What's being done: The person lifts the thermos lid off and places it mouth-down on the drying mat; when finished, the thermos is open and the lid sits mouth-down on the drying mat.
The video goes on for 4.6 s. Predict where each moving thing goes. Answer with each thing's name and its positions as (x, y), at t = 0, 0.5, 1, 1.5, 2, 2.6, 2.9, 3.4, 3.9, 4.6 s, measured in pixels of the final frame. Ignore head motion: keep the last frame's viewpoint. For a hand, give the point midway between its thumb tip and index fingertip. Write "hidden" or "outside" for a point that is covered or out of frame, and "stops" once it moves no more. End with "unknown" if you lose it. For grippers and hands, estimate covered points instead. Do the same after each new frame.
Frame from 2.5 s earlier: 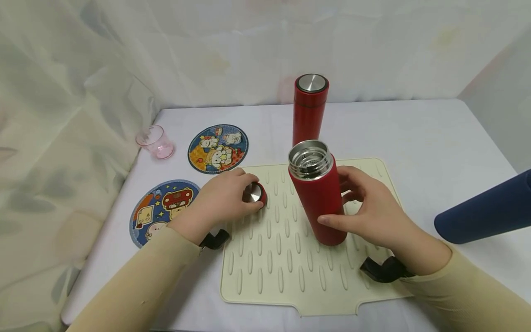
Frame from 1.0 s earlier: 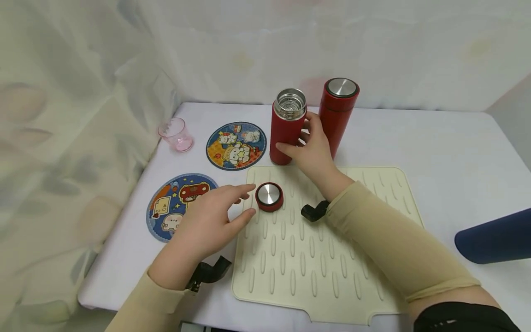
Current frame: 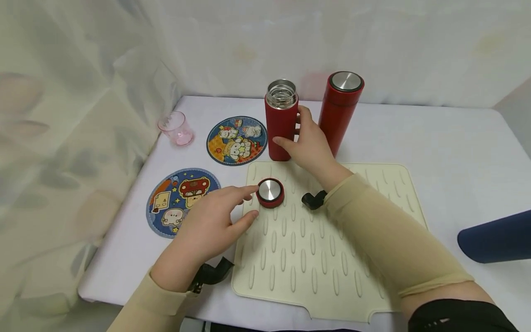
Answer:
glossy red thermos: (335, 122) (335, 122) (335, 122) (338, 125) (380, 120) (390, 194) (379, 232) (368, 245) (353, 253) (348, 244)
red lid with steel top: (344, 87) (344, 87) (344, 87) (344, 87) (401, 67) (382, 142) (341, 179) (318, 222) (309, 240) (308, 228)
left hand: (253, 201) (259, 205) (287, 237) (294, 243) (292, 233) (284, 202) (297, 196) (306, 235) (297, 241) (292, 230)
right hand: (279, 120) (293, 127) (342, 126) (332, 119) (367, 113) (364, 184) (344, 214) (332, 237) (323, 245) (321, 240)

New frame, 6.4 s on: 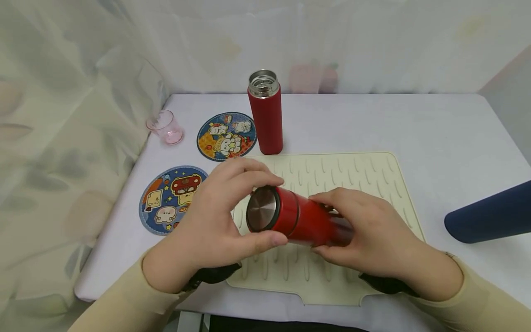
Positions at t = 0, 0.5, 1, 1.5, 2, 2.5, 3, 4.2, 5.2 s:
glossy red thermos: (318, 223) (320, 222) (320, 219) (321, 222) (322, 220) (322, 222) (325, 207) (377, 111) (376, 113)
red lid with steel top: (271, 209) (275, 209) (277, 206) (276, 208) (281, 207) (276, 212) (267, 202) (319, 201) (340, 187)
left hand: (281, 211) (276, 219) (284, 215) (278, 209) (272, 214) (280, 213) (272, 197) (322, 201) (340, 186)
right hand: (308, 227) (311, 226) (312, 223) (311, 226) (313, 225) (314, 227) (325, 212) (377, 103) (375, 109)

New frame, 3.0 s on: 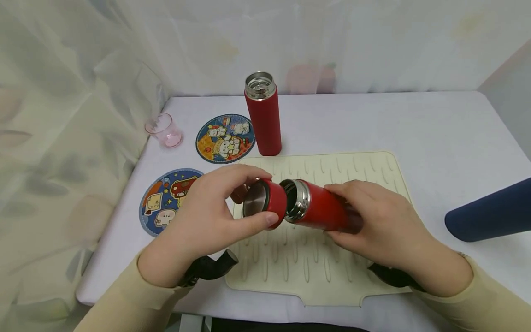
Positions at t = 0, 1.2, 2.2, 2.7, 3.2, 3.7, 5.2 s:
glossy red thermos: (322, 207) (375, 110) stops
red lid with steel top: (264, 204) (318, 201) (339, 187) (341, 183) (336, 182) stops
navy blue thermos: (491, 212) (491, 212) (491, 212) (491, 212) (491, 212) (491, 212) (508, 208)
left hand: (269, 199) (321, 202) (339, 186) (341, 180) (318, 178) (321, 202) (314, 253)
right hand: (322, 212) (374, 103) (373, 108) (373, 109) (382, 117) (411, 158) outside

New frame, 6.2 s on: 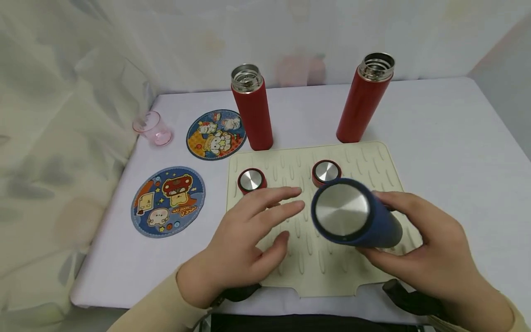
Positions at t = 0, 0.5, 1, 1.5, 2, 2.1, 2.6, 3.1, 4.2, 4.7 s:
navy blue thermos: (381, 227) (355, 233) (348, 237) (348, 231) (349, 231) (346, 232) (344, 228) (343, 228) (397, 197) (465, 179)
navy blue lid with steel top: (345, 212) (309, 235) (298, 237) (297, 228) (297, 229) (293, 231) (296, 226) (293, 226) (288, 215) (302, 227)
left hand: (291, 222) (299, 249) (292, 247) (293, 244) (294, 239) (294, 233) (287, 235) (296, 229) (292, 220) (304, 232)
right hand: (367, 224) (334, 235) (327, 241) (329, 233) (328, 235) (326, 235) (327, 230) (326, 231) (398, 203) (476, 175)

